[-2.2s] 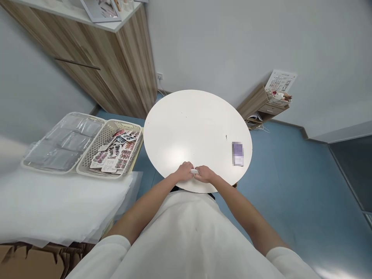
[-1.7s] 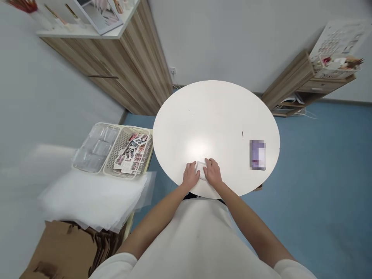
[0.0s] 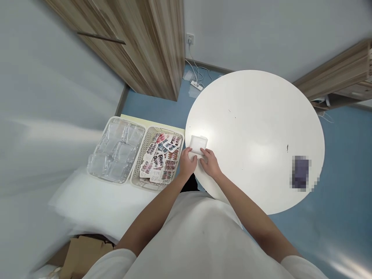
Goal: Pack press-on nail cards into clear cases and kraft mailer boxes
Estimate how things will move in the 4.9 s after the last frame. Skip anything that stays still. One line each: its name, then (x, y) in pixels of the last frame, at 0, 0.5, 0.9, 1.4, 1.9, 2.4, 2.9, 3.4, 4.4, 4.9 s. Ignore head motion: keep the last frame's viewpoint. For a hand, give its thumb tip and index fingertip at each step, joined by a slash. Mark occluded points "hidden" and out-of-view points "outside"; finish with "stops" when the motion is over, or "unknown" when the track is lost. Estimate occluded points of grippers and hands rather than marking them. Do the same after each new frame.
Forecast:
kraft mailer box: (84, 256) (84, 256) (84, 256) (84, 256) (84, 256) (109, 255) (111, 256) (102, 268) (136, 237) (191, 210)
left hand: (195, 156)/(192, 149) (197, 163)/(188, 151) (203, 186)/(196, 175) (196, 216)/(191, 205) (144, 269)/(142, 257) (139, 276)/(129, 269) (143, 277)/(133, 266) outside/(134, 273) outside/(112, 277) (174, 246)/(162, 235)
right hand: (202, 159)/(200, 149) (204, 170)/(206, 153) (217, 189)/(217, 172) (207, 209)/(201, 201) (159, 250)/(148, 237) (135, 262)/(124, 251) (135, 259)/(126, 247) outside/(128, 277) (148, 263)/(138, 250) (222, 229)/(215, 214)

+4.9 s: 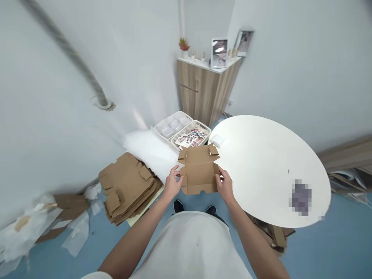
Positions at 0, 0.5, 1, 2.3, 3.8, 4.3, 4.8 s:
kraft mailer box: (199, 168) (248, 184) (249, 177) (246, 173) (248, 166) stops
left hand: (182, 176)/(179, 165) (232, 179)/(230, 169) (234, 172)/(232, 165) (241, 156)/(242, 147) (228, 169)/(227, 171) (228, 176)/(236, 174) (231, 174)/(233, 177)
right hand: (219, 175)/(217, 165) (267, 197)/(267, 189) (263, 198)/(266, 189) (254, 190)/(262, 188) (252, 188)/(253, 187) (264, 178)/(270, 180) (266, 176)/(265, 177)

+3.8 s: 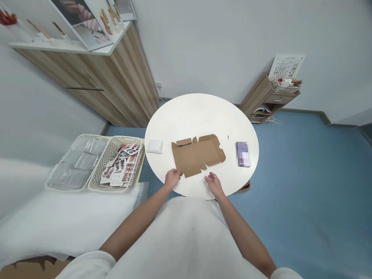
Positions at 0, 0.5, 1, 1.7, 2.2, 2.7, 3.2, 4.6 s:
kraft mailer box: (198, 155) (198, 157) (199, 156) (195, 162) (194, 159) (195, 158) (194, 157) (193, 164)
left hand: (180, 172)/(181, 173) (183, 180)/(189, 172) (185, 175)/(189, 175) (189, 183)/(192, 162) (186, 179)/(182, 166) (183, 179)/(180, 172) (183, 176)/(185, 163) (192, 188)/(192, 162)
right hand: (207, 177)/(209, 173) (213, 158)/(219, 155) (214, 154)/(214, 156) (210, 163)/(209, 163) (196, 189)/(198, 175) (208, 163)/(210, 163) (209, 156)/(206, 159) (197, 188)/(199, 164)

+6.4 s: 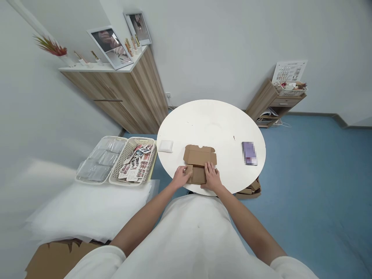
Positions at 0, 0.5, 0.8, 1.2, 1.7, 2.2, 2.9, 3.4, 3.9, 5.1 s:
kraft mailer box: (199, 164) (198, 167) (199, 166) (205, 163) (208, 160) (206, 158) (212, 157) (214, 155) (217, 152) (217, 152)
left hand: (189, 173)/(187, 166) (186, 174)/(185, 172) (185, 174)/(186, 171) (201, 183)/(196, 162) (210, 183)/(205, 159) (213, 182)/(205, 159) (214, 179)/(204, 159) (204, 168)/(203, 166) (202, 167)/(199, 165) (166, 151)/(165, 147)
right hand: (202, 187)/(205, 164) (203, 193)/(204, 166) (206, 194)/(206, 167) (213, 188)/(211, 164) (226, 178)/(225, 160) (221, 168)/(219, 160) (222, 168)/(224, 165) (229, 168)/(225, 165) (230, 170)/(231, 165) (171, 147)/(173, 148)

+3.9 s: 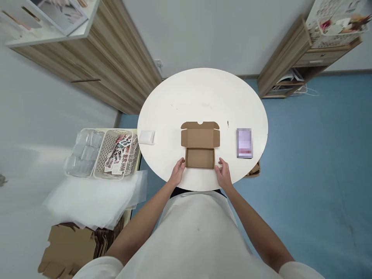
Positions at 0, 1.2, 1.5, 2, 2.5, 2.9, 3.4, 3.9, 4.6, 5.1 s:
white foam-wrapped nail case: (146, 137) (148, 137) (151, 145) (176, 146) (208, 148) (200, 159) stops
left hand: (184, 163)/(184, 158) (147, 143)/(146, 137) (148, 149)/(149, 147) (172, 150)/(169, 145) (208, 157)/(203, 148) (197, 171)/(196, 159) (187, 166)/(188, 167) (188, 166)/(188, 167) (175, 136)/(182, 138) (171, 140)/(181, 138)
right hand: (217, 166)/(220, 158) (151, 138)/(155, 139) (156, 146)/(160, 145) (183, 150)/(185, 143) (217, 151)/(217, 145) (207, 163)/(208, 156) (205, 162)/(203, 157) (200, 164)/(201, 162) (226, 135)/(220, 140) (223, 137)/(209, 139)

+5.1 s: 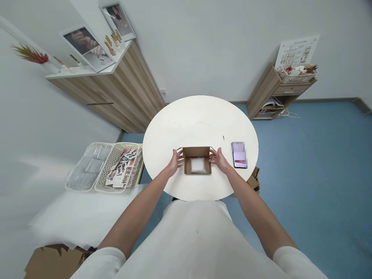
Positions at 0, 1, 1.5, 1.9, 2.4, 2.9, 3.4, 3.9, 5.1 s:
kraft mailer box: (197, 159) (200, 171) (197, 174) (187, 174) (186, 174) (184, 176) (186, 174) (190, 180) (250, 185)
left hand: (174, 151)/(183, 150) (193, 182)/(190, 172) (189, 189)/(185, 169) (175, 174)/(176, 166) (173, 173)/(175, 166) (169, 173)/(171, 169) (171, 177)/(173, 170) (180, 186)/(174, 175) (246, 193)/(237, 177)
right hand: (220, 148)/(208, 151) (208, 185)/(209, 173) (204, 194)/(210, 174) (201, 175)/(202, 167) (199, 171)/(198, 167) (197, 175)/(199, 169) (196, 179)/(198, 171) (200, 186)/(206, 178) (269, 197)/(268, 188)

